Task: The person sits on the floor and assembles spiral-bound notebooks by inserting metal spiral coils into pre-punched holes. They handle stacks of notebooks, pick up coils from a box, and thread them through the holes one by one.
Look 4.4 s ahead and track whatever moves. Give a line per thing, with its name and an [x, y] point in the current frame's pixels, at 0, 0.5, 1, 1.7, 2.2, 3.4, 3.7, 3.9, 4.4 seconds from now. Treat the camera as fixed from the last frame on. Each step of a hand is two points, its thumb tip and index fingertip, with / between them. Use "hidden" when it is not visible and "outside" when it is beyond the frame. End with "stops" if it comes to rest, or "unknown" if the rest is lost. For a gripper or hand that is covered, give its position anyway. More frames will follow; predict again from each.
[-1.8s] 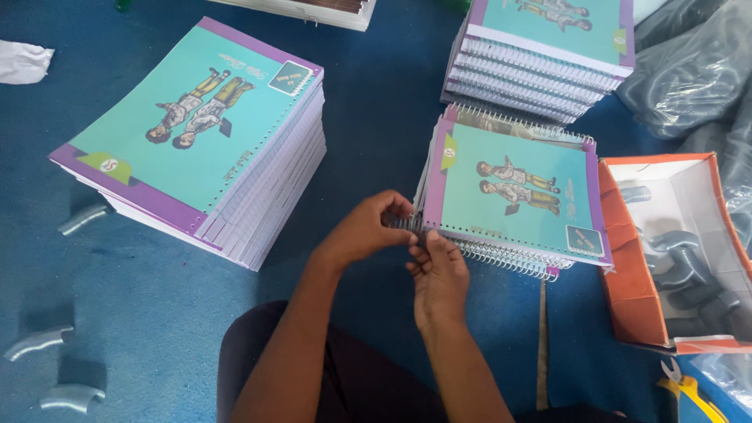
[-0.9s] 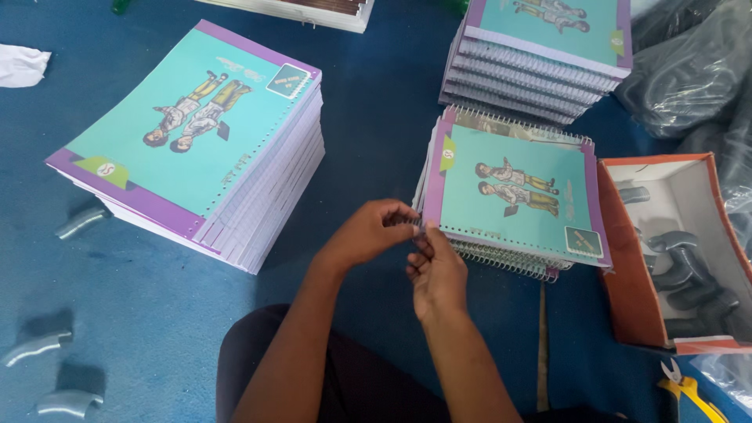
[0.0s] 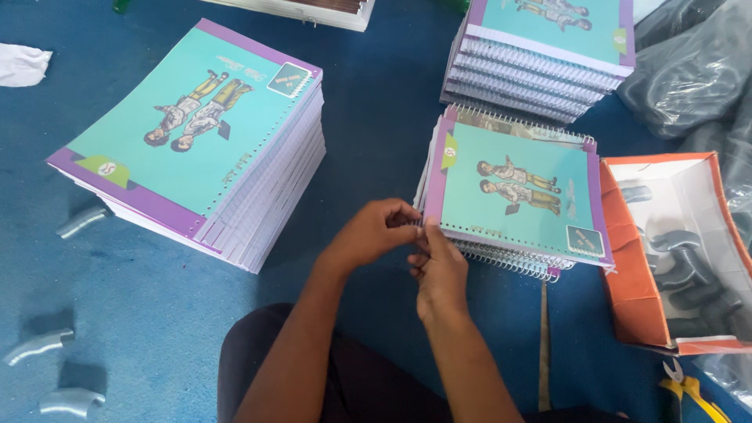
left hand: [416, 233]/[418, 222] [420, 232]/[422, 214] [421, 224]/[417, 212] [416, 225]/[412, 221] [416, 239]/[414, 227] [417, 236]/[425, 215] [419, 239]/[423, 216] [419, 240]/[419, 207] [427, 216]/[426, 218]
right hand: [433, 225]/[420, 233] [438, 222]/[418, 239] [426, 232]/[432, 227] [428, 231]/[436, 232] [445, 228]/[428, 234] [455, 221]/[435, 229] [454, 222]/[440, 228] [442, 226]/[435, 230] [443, 224]/[434, 232]

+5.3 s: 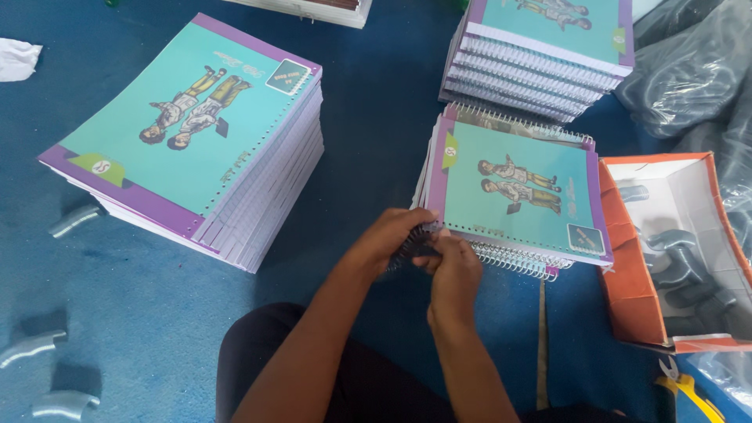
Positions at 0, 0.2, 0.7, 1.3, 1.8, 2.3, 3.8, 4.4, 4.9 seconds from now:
metal spiral coil: [410, 242] [410, 240] [410, 240] [411, 241] [410, 240] [387, 243] [400, 220] [400, 220] [409, 222]
left hand: [432, 212]/[439, 230] [430, 210]/[439, 227] [427, 212]/[437, 227] [430, 211]/[438, 230] [429, 208]/[437, 227] [420, 219]/[410, 203] [412, 236]/[411, 213] [414, 239]/[408, 209] [411, 214]/[411, 214]
right hand: [443, 233]/[429, 239] [444, 233]/[431, 239] [440, 234]/[429, 236] [449, 229]/[437, 236] [440, 229]/[428, 232] [439, 221]/[429, 229] [444, 215]/[429, 227] [437, 220]/[437, 225] [431, 220]/[427, 225]

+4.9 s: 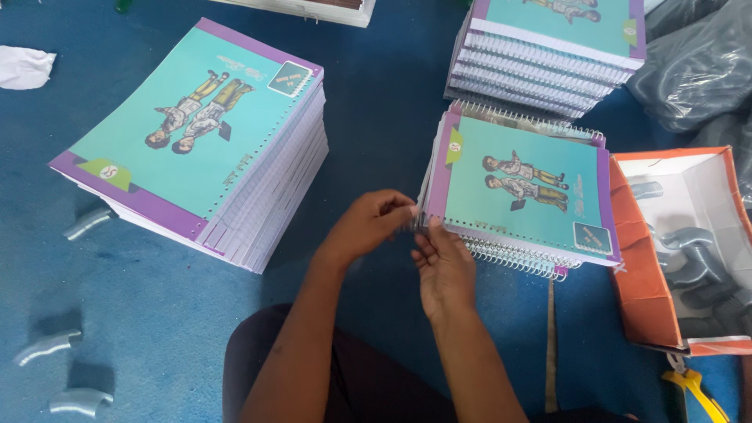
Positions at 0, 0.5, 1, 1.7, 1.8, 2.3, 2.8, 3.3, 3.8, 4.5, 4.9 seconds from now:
left hand: [414, 213]/[415, 212] [417, 225]/[417, 211] [419, 211]/[415, 222] [418, 228]/[417, 222] [419, 229]/[416, 218] [415, 223]/[418, 221] [420, 234]/[421, 214] [414, 212]/[418, 219] [418, 233]/[417, 215] [423, 235]/[420, 217] [420, 240]/[419, 215]
right hand: [434, 219]/[431, 223] [455, 223]/[440, 222] [443, 222]/[442, 215] [434, 226]/[440, 217] [433, 226]/[440, 220] [437, 223]/[435, 220] [442, 216]/[437, 229] [458, 225]/[443, 226] [458, 219]/[437, 220] stops

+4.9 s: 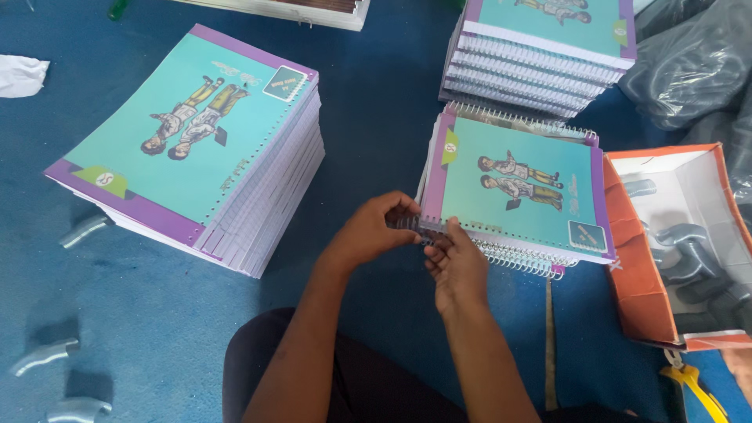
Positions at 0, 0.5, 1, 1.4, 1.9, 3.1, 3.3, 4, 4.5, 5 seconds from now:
metal spiral coil: [404, 223] [405, 219] [409, 220] [411, 221] [391, 227] [390, 229] [390, 228] [389, 224] [394, 219] [381, 214]
left hand: [419, 240]/[418, 215] [419, 236]/[418, 215] [426, 237]/[420, 218] [427, 236]/[420, 215] [452, 238]/[447, 249] [448, 230]/[441, 225] [447, 229]/[444, 227] [440, 221]/[440, 219] [449, 216]/[445, 224] [407, 219]/[397, 219]
right hand: [453, 220]/[442, 228] [455, 224]/[443, 227] [471, 222]/[448, 228] [452, 226]/[445, 230] [480, 222]/[464, 228] [471, 228]/[464, 233] [472, 226]/[461, 233] [480, 223]/[473, 225] [483, 223]/[475, 227] [441, 247]/[450, 223]

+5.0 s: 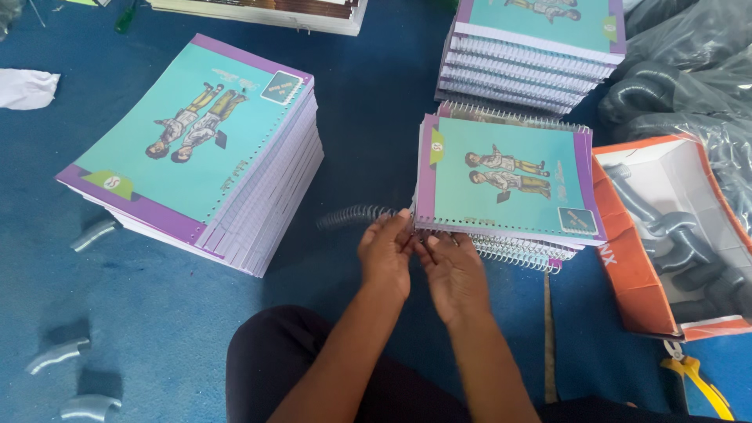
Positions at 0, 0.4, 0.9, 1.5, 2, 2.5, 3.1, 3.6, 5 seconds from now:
metal spiral coil: [376, 213] [380, 217] [384, 221] [387, 220] [385, 218] [382, 214] [389, 214] [389, 221] [389, 214]
left hand: [401, 216]/[392, 217] [400, 217]/[404, 217] [415, 212]/[407, 221] [421, 212]/[421, 214] [414, 220]/[398, 210] [419, 207]/[411, 218] [423, 223]/[394, 216] [417, 211]/[421, 220] [427, 213]/[415, 222]
right hand: [435, 242]/[442, 220] [440, 224]/[437, 226] [448, 220]/[439, 224] [457, 226]/[453, 231] [458, 213]/[444, 227] [444, 223]/[445, 215] [451, 209]/[440, 224] [443, 221]/[446, 228] [464, 214]/[451, 221]

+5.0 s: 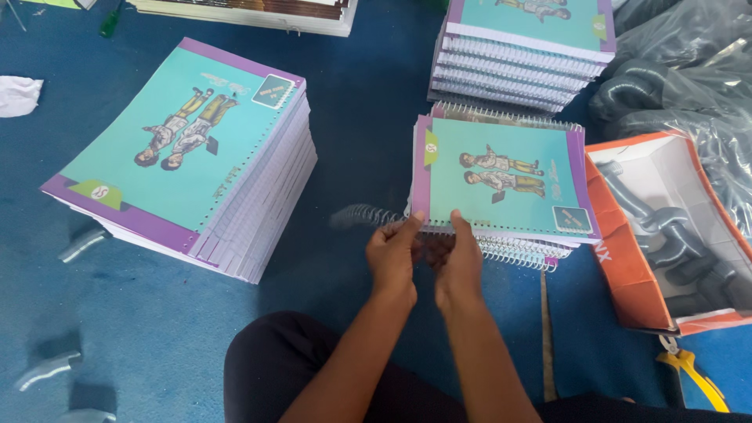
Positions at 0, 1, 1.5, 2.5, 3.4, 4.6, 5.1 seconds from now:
left hand: [419, 215]/[407, 224] [410, 211]/[397, 221] [407, 224]/[389, 214] [415, 212]/[419, 214] [383, 215]/[385, 211] [396, 213]/[382, 215] [400, 218]/[394, 208]
right hand: [456, 215]/[443, 221] [441, 222]/[441, 215] [441, 215]/[443, 227] [464, 220]/[456, 236] [448, 211]/[439, 222] [440, 210]/[430, 218] [432, 221]/[430, 232]

